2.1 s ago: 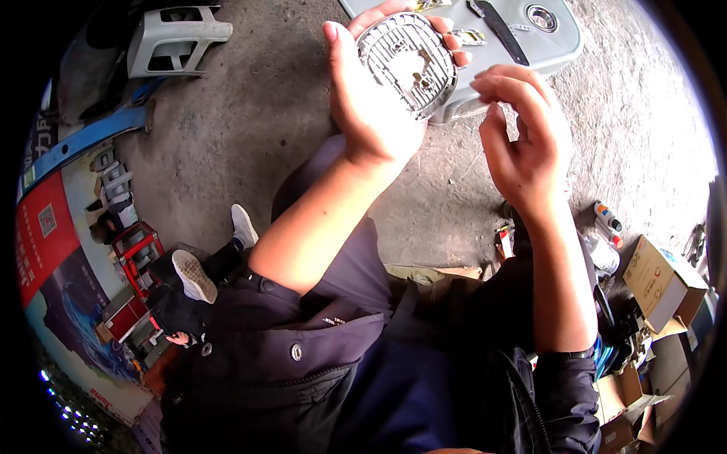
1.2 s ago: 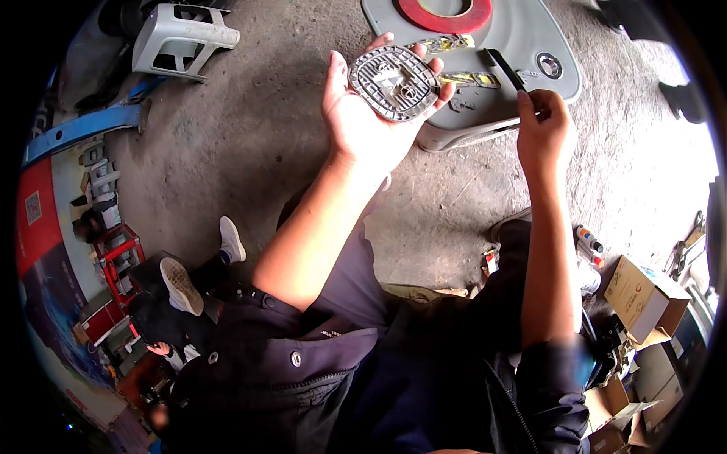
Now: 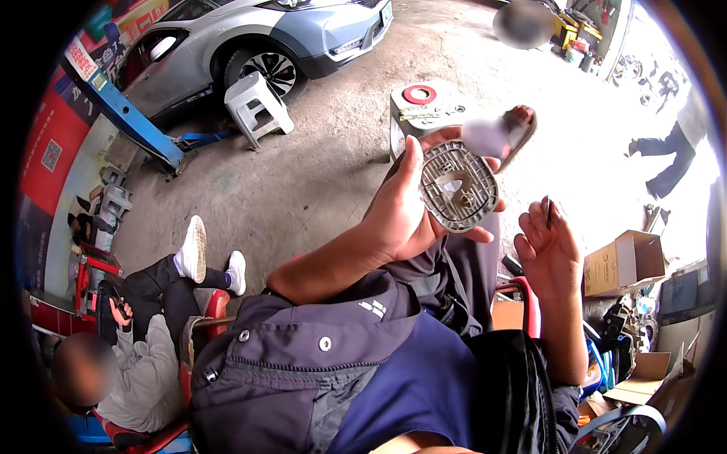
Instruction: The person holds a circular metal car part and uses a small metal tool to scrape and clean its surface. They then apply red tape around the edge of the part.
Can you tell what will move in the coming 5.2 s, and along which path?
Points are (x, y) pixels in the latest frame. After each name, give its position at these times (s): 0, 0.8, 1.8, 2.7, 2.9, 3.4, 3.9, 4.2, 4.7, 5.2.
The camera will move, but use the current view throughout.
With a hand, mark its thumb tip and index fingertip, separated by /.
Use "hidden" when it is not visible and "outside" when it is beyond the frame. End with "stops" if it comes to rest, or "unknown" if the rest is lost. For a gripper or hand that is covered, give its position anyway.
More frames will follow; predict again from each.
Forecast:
round silver ribbed car emblem: (458, 186) (459, 167) (410, 155) (397, 141) (395, 143) (396, 147) (395, 148) (396, 146) (396, 148) (406, 154)
dark utility knife blade: (549, 213) (487, 173) (444, 156) (428, 146) (431, 150) (428, 148) (429, 150) (429, 149) (447, 145) (433, 148)
left hand: (403, 135)/(463, 128) (450, 157)/(462, 159) (397, 147)/(406, 149) (390, 140)/(391, 138) (382, 137)/(391, 139) (380, 140)/(393, 140) (380, 143)/(390, 143) (382, 142)/(391, 143) (379, 143)/(391, 145) (393, 148)/(401, 149)
right hand: (555, 206)/(549, 214) (496, 201)/(495, 190) (467, 188)/(464, 176) (457, 180)/(451, 164) (458, 180)/(453, 170) (457, 175)/(450, 170) (458, 180)/(454, 169) (455, 182)/(450, 169) (472, 169)/(473, 167) (473, 168)/(478, 154)

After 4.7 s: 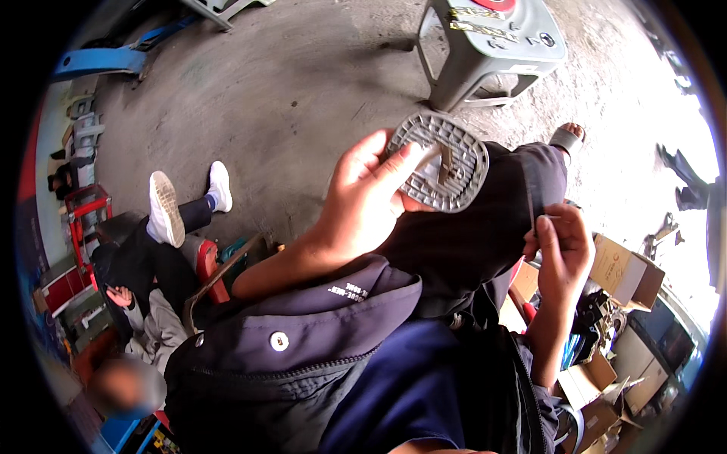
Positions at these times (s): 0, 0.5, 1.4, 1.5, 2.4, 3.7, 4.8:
round silver ribbed car emblem: (438, 162) (456, 187) (442, 182) (440, 181) (396, 147) (383, 143) (391, 154)
dark utility knife blade: (534, 200) (513, 224) stops
left hand: (407, 145)/(429, 142) (435, 171)/(449, 162) (428, 185)/(434, 173) (427, 186)/(430, 171) (367, 152)/(364, 139) (355, 155)/(351, 148) (368, 147)/(354, 98)
right hand: (544, 219)/(547, 209) (548, 233)/(566, 222) (494, 198)/(503, 188) (492, 199)/(499, 190) (474, 179)/(482, 161) (466, 155)/(474, 140) (463, 176)/(460, 170)

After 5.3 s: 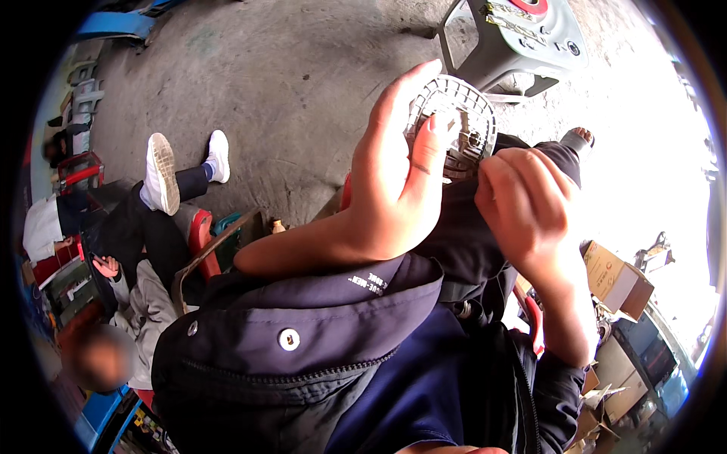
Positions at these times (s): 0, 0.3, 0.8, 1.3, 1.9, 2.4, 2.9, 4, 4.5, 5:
round silver ribbed car emblem: (451, 127) (453, 127) (455, 128) (458, 130) (474, 147) (469, 137) (469, 139) (476, 154) (475, 157) (475, 162)
left hand: (438, 118)/(433, 69) (436, 114)/(433, 68) (443, 118)/(438, 70) (450, 131)/(448, 79) (462, 139)/(464, 89) (455, 125)/(447, 70) (456, 131)/(444, 68) (464, 137)/(467, 88) (471, 147)/(471, 98) (470, 150)/(476, 107)
right hand: (497, 177)/(499, 167) (497, 171)/(501, 162) (498, 173)/(504, 163) (497, 190)/(499, 163) (515, 172)/(521, 167) (567, 148)/(565, 119) (522, 193)/(533, 180) (520, 192)/(524, 186) (514, 215)/(514, 193) (510, 231)/(507, 214)

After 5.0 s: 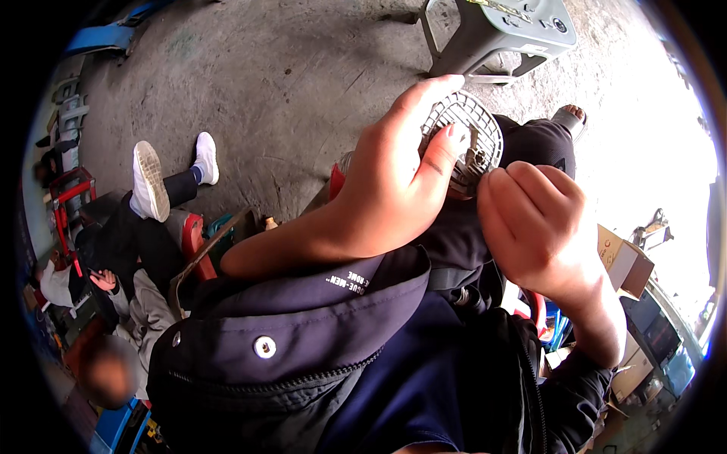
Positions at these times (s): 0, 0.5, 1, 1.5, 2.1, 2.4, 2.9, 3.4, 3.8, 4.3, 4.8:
round silver ribbed car emblem: (460, 142) (468, 140) (468, 136) (420, 129) (408, 120) (416, 121) (427, 127) (415, 118) (397, 106) (426, 105) (386, 90)
left hand: (453, 129)/(457, 84) (455, 127)/(452, 71) (458, 131)/(450, 62) (407, 100)/(448, 59) (320, 114)/(432, 46) (364, 142)/(439, 51) (351, 71)/(450, 64) (335, 56)/(438, 62) (313, 52)/(419, 39) (373, 60)/(448, 75) (299, 34)/(406, 38)
right hand: (503, 212)/(498, 194) (514, 174)/(518, 174) (514, 173)/(524, 164) (466, 171)/(474, 165) (443, 165)/(436, 136) (431, 175)/(440, 159) (441, 166)/(447, 167) (445, 197)/(458, 195) (452, 134)/(448, 108) (433, 165)/(433, 143) (457, 119)/(462, 105)

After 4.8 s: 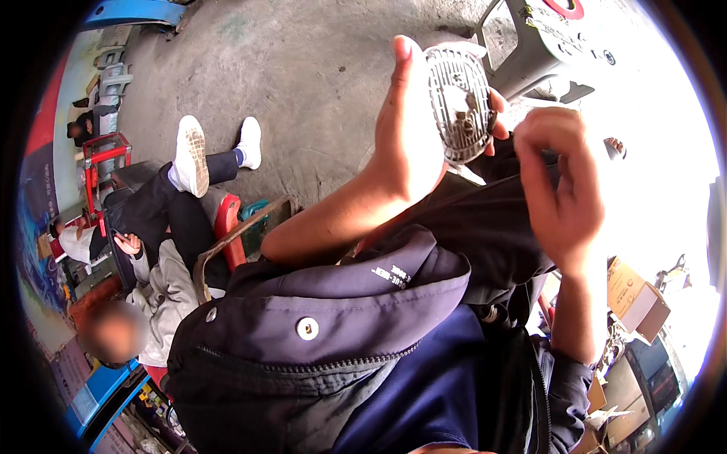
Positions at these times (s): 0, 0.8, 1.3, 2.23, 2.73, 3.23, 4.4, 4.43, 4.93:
round silver ribbed car emblem: (459, 104) (481, 120) (490, 122) (480, 124) (466, 120) (474, 118) (403, 105) (403, 106) (404, 114)
dark utility knife blade: (602, 205) (602, 205) (602, 205) (602, 205) (602, 205) (572, 221) (508, 197) (507, 199) (489, 215)
left hand: (384, 36)/(480, 58) (428, 59)/(504, 77) (446, 73)/(507, 83) (417, 49)/(509, 78) (377, 44)/(506, 51) (384, 45)/(510, 56) (241, 139)/(377, 7) (239, 149)/(372, 7) (239, 182)/(352, 10)
right hand: (520, 143)/(529, 131) (494, 171)/(494, 154) (498, 180)/(496, 160) (581, 120)/(579, 98) (566, 153)/(564, 135) (579, 240)/(589, 216) (514, 238)/(525, 200) (512, 240)/(524, 202) (490, 242)/(510, 215)

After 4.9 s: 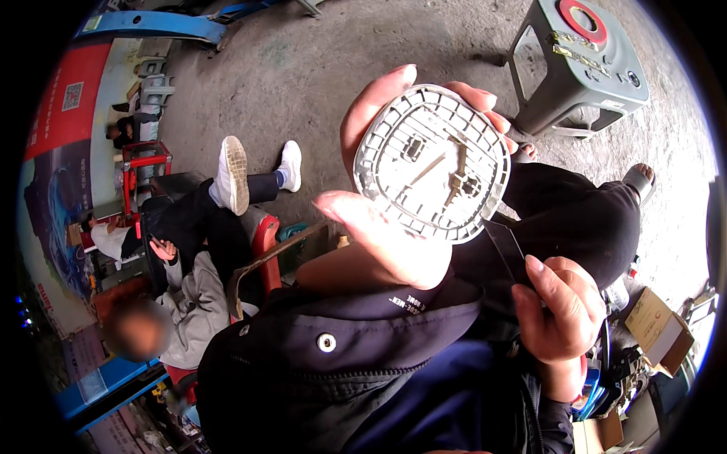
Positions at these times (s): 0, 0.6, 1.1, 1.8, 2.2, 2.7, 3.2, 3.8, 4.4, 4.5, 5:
round silver ribbed car emblem: (433, 165) (432, 184) (447, 183) (452, 197) (453, 198) (455, 213) (457, 188) (447, 169) (454, 173) (459, 171) (468, 172)
dark utility knife blade: (510, 255) (520, 257) (525, 255) (526, 263) (526, 263) (520, 264) (521, 255) (549, 240) (522, 249) (524, 248) (532, 234)
left hand: (285, 219)/(385, 60) (302, 296)/(367, 80) (314, 285)/(392, 79) (338, 319)/(389, 109) (344, 320)/(403, 97) (349, 327)/(403, 113) (326, 294)/(384, 93) (336, 251)/(409, 79) (321, 224)/(419, 79) (324, 213)/(427, 75) (347, 212)/(442, 76)
right hand: (513, 279)/(531, 255) (529, 292)/(535, 256) (532, 292)/(540, 256) (534, 297)/(541, 263) (534, 298)/(540, 262) (529, 297)/(535, 264) (536, 287)/(533, 247) (565, 263)/(544, 235) (533, 282)/(535, 252) (538, 281)/(535, 251) (556, 251)/(530, 229)

